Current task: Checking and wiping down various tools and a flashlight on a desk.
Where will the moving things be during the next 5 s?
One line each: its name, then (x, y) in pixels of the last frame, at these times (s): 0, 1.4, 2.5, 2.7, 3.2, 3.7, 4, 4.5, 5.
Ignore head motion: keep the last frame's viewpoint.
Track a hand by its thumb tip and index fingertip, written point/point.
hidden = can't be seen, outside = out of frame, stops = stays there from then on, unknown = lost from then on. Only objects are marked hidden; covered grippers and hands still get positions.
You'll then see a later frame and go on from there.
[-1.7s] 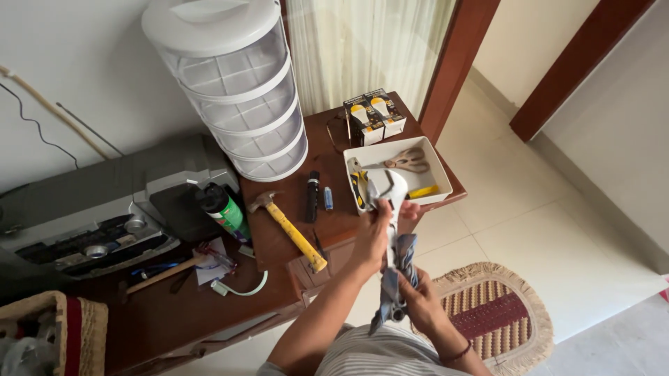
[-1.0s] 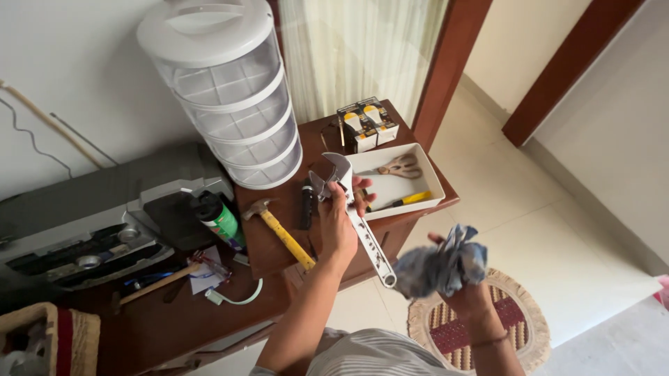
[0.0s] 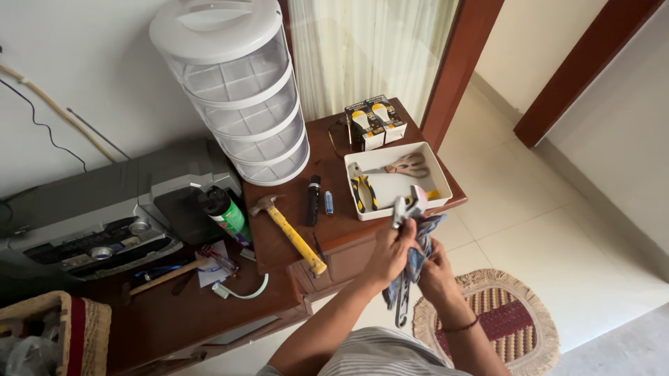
silver adjustable wrench: (406, 251) (373, 228) (389, 248) (386, 250) (390, 275) (400, 268) (408, 270) (419, 283) (412, 277)
blue-grey checked cloth: (415, 256) (445, 257) (391, 297) (433, 256) (432, 234) (478, 222) (433, 239) (475, 226) (458, 240)
left hand: (414, 222)/(424, 222) (356, 193)/(383, 194) (389, 218)/(407, 222) (400, 231)/(414, 227) (419, 254)/(419, 252) (423, 253)/(423, 241) (420, 260)/(422, 239) (435, 271)/(435, 279) (431, 261)/(431, 253)
right hand: (412, 243)/(405, 245) (473, 242)/(435, 225) (393, 285)/(390, 282) (446, 243)/(427, 244) (429, 231)/(424, 216) (501, 223)/(484, 202) (429, 241)/(433, 220) (489, 222)/(480, 210) (458, 234)/(459, 218)

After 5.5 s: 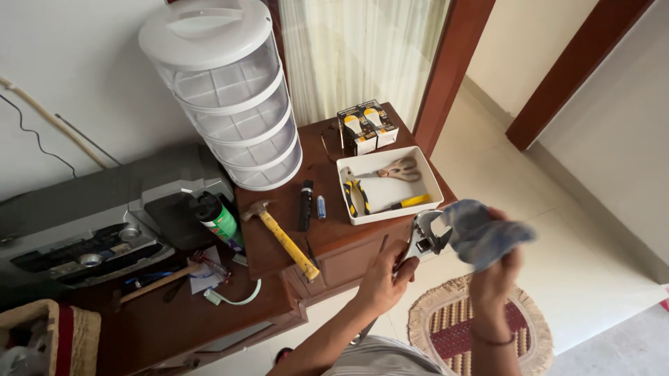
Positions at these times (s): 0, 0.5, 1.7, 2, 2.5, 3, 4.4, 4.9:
silver adjustable wrench: (405, 266) (412, 271) (409, 269) (413, 268) (416, 272) (406, 262) (445, 250) (435, 222)
blue-grey checked cloth: (483, 234) (450, 227) (480, 227) (462, 237) (488, 223) (462, 239) (459, 237) (419, 260)
left hand: (418, 261)/(412, 261) (418, 272)/(421, 269) (415, 271)/(419, 268) (417, 271)/(422, 263) (419, 276)/(422, 260) (413, 265)/(418, 262) (416, 291)/(413, 271) (396, 281)/(402, 283)
right hand: (485, 233)/(481, 215) (459, 224)/(455, 202) (479, 219)/(477, 205) (468, 229)/(466, 205) (490, 208)/(469, 212) (460, 232)/(444, 213) (470, 222)/(457, 217) (424, 248)/(417, 257)

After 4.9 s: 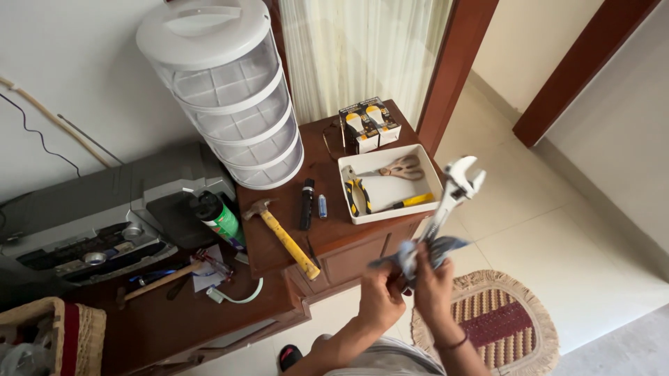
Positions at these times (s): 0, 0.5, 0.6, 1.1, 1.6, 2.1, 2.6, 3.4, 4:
silver adjustable wrench: (437, 219) (394, 248) (389, 250) (372, 257) (362, 263) (361, 267) (328, 251) (339, 255) (305, 249)
blue-grey checked cloth: (420, 257) (398, 288) (396, 297) (396, 321) (416, 271) (386, 314) (417, 332) (357, 298) (323, 306)
left hand: (398, 278)/(403, 280) (397, 250)/(400, 242) (400, 248)/(407, 249) (369, 236)/(379, 249) (356, 246)/(370, 253) (359, 250)/(370, 258) (320, 232)/(332, 240) (334, 244)/(347, 254) (287, 228)/(301, 234)
right hand: (425, 246)/(418, 254) (401, 278)/(398, 281) (395, 285)/(395, 285) (392, 315)/(393, 317) (418, 267)/(412, 261) (380, 306)/(379, 293) (416, 326)/(417, 308) (358, 302)/(356, 280) (315, 301)/(321, 287)

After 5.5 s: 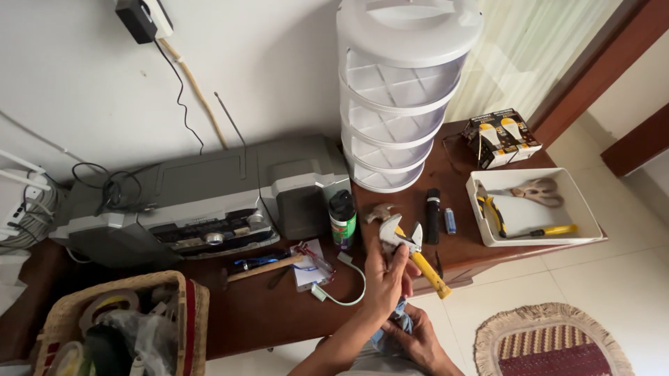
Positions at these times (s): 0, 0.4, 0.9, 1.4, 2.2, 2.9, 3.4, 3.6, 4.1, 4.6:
silver adjustable wrench: (398, 266) (398, 268) (394, 269) (392, 268) (392, 269) (394, 270) (395, 272) (398, 275) (443, 269) (513, 241)
blue-grey checked cloth: (393, 323) (391, 323) (389, 323) (388, 323) (388, 323) (388, 323) (389, 325) (393, 325) (447, 320) (545, 270)
left hand: (406, 250)/(401, 245) (402, 254)/(399, 244) (402, 253)/(395, 245) (402, 252)/(394, 241) (399, 254)/(395, 247) (396, 255)/(397, 246) (403, 252)/(395, 251) (407, 256)/(402, 252) (448, 262)/(453, 264) (511, 239)/(516, 238)
right hand: (383, 323)/(382, 321) (380, 322)/(379, 320) (378, 323)/(377, 320) (378, 323)/(376, 320) (379, 324)/(377, 319) (380, 322)/(379, 318) (381, 325)/(378, 319) (384, 327)/(381, 318) (440, 320)/(437, 314) (534, 277)/(546, 255)

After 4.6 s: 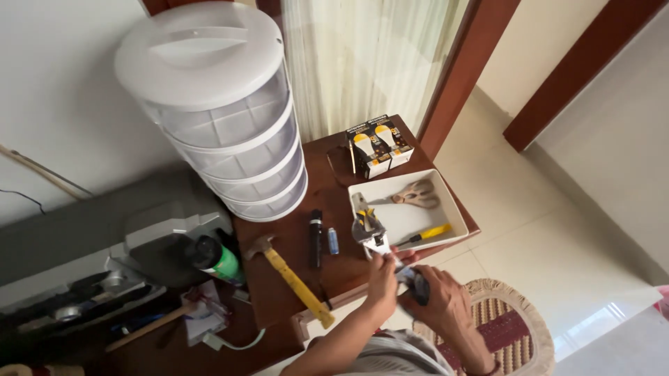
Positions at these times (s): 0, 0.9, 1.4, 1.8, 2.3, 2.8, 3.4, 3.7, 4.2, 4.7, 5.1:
silver adjustable wrench: (389, 256) (404, 214) (393, 204) (396, 200) (395, 197) (405, 199) (398, 212) stops
blue-grey checked cloth: (414, 284) (432, 214) (415, 207) (413, 199) (409, 195) (452, 178) (473, 202) (483, 208) (461, 204) (384, 235) (336, 274)
left hand: (391, 253)/(397, 250) (412, 236)/(414, 240) (407, 239)/(408, 252) (408, 245)/(409, 256) (408, 246)/(410, 258) (403, 237)/(399, 243) (399, 213)/(403, 207) (401, 211)/(404, 207) (405, 215)/(407, 209) (324, 291)/(323, 290) (248, 338)/(242, 332)
right hand: (405, 293)/(414, 268) (442, 219)/(431, 205) (425, 212)/(413, 196) (416, 206)/(407, 192) (413, 198)/(405, 187) (448, 177)/(446, 168) (463, 193)/(458, 183) (478, 202)/(472, 189) (454, 203)/(452, 190) (375, 232)/(375, 223) (326, 262)/(326, 265)

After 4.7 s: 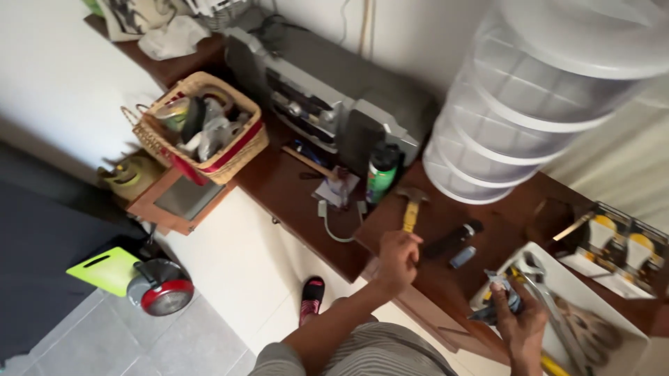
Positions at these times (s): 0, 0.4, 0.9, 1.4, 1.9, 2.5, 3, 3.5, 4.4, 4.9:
blue-grey checked cloth: (499, 298) (431, 263) (385, 245) (365, 260) (408, 278) (457, 279) (455, 302) (511, 330) (539, 363) (463, 332)
screwdriver with clear red handle: (343, 188) (343, 188) (342, 186) (349, 185) (337, 176) (424, 268) (430, 310) (461, 321) (459, 327) (419, 342)
left hand: (409, 259)/(410, 257) (338, 219)/(340, 212) (346, 203)/(343, 200) (350, 200)/(344, 202) (347, 186)/(341, 194) (407, 283)/(405, 287) (436, 309)/(429, 317) (441, 318)/(418, 330) (439, 330)/(421, 339) (434, 341)/(428, 345)
right hand: (497, 286)/(505, 282) (437, 247)/(432, 250) (400, 232)/(398, 232) (388, 249)/(381, 247) (443, 281)/(428, 264) (492, 291)/(481, 270) (473, 305)/(465, 305) (532, 334)/(527, 331) (541, 363)/(535, 353) (483, 337)/(479, 334)

